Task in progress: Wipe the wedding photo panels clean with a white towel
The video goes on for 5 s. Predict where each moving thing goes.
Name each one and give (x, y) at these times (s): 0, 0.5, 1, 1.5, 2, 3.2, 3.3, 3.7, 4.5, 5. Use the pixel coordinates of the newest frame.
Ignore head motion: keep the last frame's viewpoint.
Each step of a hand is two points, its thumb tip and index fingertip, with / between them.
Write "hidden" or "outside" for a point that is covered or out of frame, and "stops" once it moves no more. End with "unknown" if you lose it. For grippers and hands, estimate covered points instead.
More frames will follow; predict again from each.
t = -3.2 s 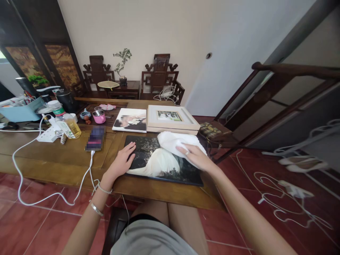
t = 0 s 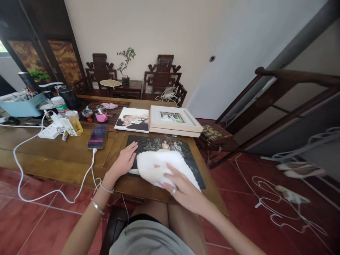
white towel: (167, 169) (155, 150) (169, 153) (144, 138) (186, 148) (187, 173) (184, 164) (175, 146) (165, 140) (165, 161)
left hand: (136, 153)/(140, 146) (133, 146)/(137, 138) (138, 152)/(141, 145) stops
right hand: (161, 182)/(156, 181) (145, 159)/(141, 159) (163, 163)/(161, 166) (139, 134)/(136, 136) (179, 156)/(181, 162) (183, 187)/(184, 193) (179, 174)/(179, 180) (167, 151)/(165, 156) (155, 144)/(154, 149) (157, 172)/(154, 175)

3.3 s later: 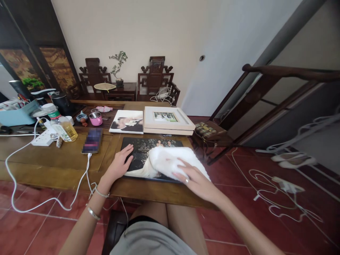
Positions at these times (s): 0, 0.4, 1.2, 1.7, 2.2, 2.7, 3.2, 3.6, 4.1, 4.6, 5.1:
white towel: (177, 163) (168, 146) (158, 141) (159, 162) (156, 147) (174, 156) (149, 165) (167, 152) (140, 138) (180, 148) (177, 164)
left hand: (133, 156)/(136, 148) (133, 156)/(136, 148) (133, 156)/(136, 148) (133, 156)/(136, 148) (133, 156)/(136, 148) (133, 156)/(137, 149) (127, 150)/(130, 139) (133, 156)/(135, 147) stops
right hand: (173, 173)/(174, 179) (160, 151)/(159, 157) (149, 145)/(148, 150) (150, 173)/(148, 176) (144, 152)/(142, 155) (164, 163)/(163, 168) (139, 182)/(134, 183) (158, 156)/(157, 163) (134, 135)/(132, 139) (174, 151)/(174, 157) (175, 171)/(180, 182)

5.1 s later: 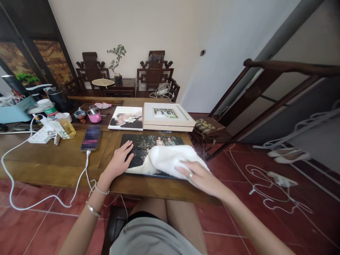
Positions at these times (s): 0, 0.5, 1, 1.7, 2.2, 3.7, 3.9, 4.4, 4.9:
white towel: (177, 160) (176, 145) (177, 160) (174, 170) (164, 138) (163, 168) (155, 149) (158, 155) (166, 147)
right hand: (176, 168)/(180, 179) (171, 146)/(173, 154) (173, 169)/(175, 177) (169, 183)/(174, 194) (157, 137)/(160, 145) (155, 181)/(154, 184) (146, 152)/(147, 158) (147, 163)/(144, 165) (152, 152)/(150, 154)

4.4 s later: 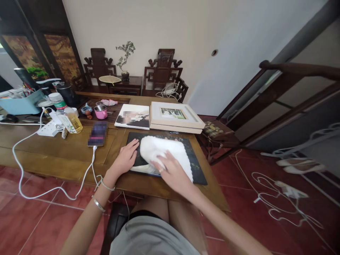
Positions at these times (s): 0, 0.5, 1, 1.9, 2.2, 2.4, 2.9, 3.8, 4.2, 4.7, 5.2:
white towel: (166, 154) (173, 148) (164, 161) (179, 142) (184, 144) (188, 159) (181, 148) (182, 149) (186, 155) (177, 144) (178, 170)
right hand: (154, 162)/(150, 164) (159, 151)/(156, 153) (156, 171)/(153, 175) (178, 138)/(177, 145) (182, 143)/(185, 151) (185, 163)/(193, 174) (180, 146)/(183, 155) (180, 147)/(184, 156) (181, 158)/(188, 169) (172, 145)/(177, 155) (171, 183)/(172, 189)

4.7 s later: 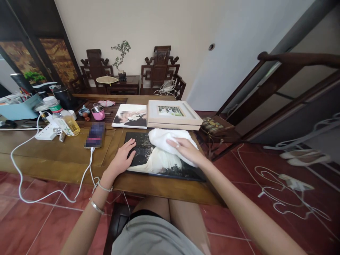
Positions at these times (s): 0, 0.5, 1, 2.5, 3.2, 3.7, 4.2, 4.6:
white towel: (173, 142) (174, 169) (168, 138) (165, 154) (164, 167) (160, 137) (175, 157) (153, 151)
left hand: (135, 151)/(139, 144) (136, 151)/(139, 144) (136, 151)/(139, 144) (135, 151)/(138, 144) (135, 151)/(138, 144) (135, 151)/(139, 143) (134, 151)/(139, 144) (128, 143)/(132, 135)
right hand: (169, 144)/(174, 153) (168, 182)/(170, 188) (161, 137)/(166, 146) (158, 158)/(165, 168) (156, 180)/(153, 185) (150, 139)/(153, 148) (166, 166)/(171, 176) (140, 162)/(138, 164)

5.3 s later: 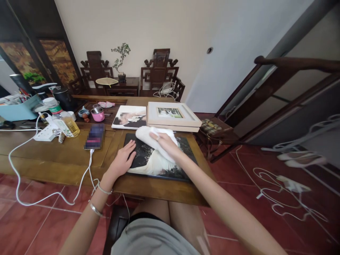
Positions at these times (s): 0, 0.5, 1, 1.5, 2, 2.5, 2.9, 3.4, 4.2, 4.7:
white towel: (157, 140) (167, 141) (188, 164) (180, 142) (185, 171) (179, 140) (180, 165) (179, 142) (176, 145) (175, 165)
right hand: (150, 133)/(148, 140) (160, 137)/(159, 144) (185, 177)/(193, 189) (177, 138)/(176, 146) (182, 182)/(183, 189) (173, 135)/(176, 144) (174, 174)/(177, 182) (175, 140)/(180, 149) (171, 144)/(178, 154) (168, 173)/(171, 182)

